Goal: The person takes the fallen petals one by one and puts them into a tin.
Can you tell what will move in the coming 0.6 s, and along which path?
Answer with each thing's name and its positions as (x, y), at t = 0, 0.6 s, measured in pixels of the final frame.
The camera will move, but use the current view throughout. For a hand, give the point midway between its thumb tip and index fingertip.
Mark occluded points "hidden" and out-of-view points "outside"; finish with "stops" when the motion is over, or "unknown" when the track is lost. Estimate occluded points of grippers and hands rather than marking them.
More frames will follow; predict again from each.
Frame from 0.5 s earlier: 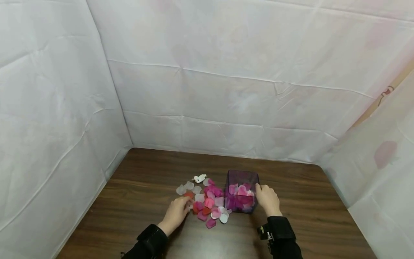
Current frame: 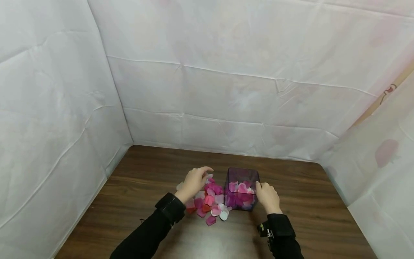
left hand: (211, 175) (248, 181)

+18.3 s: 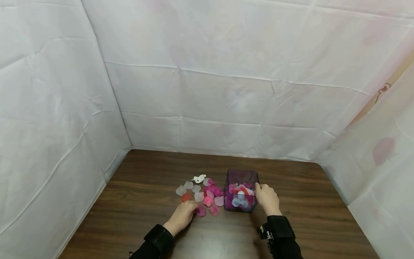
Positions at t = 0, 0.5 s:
left hand: (195, 212) (208, 201)

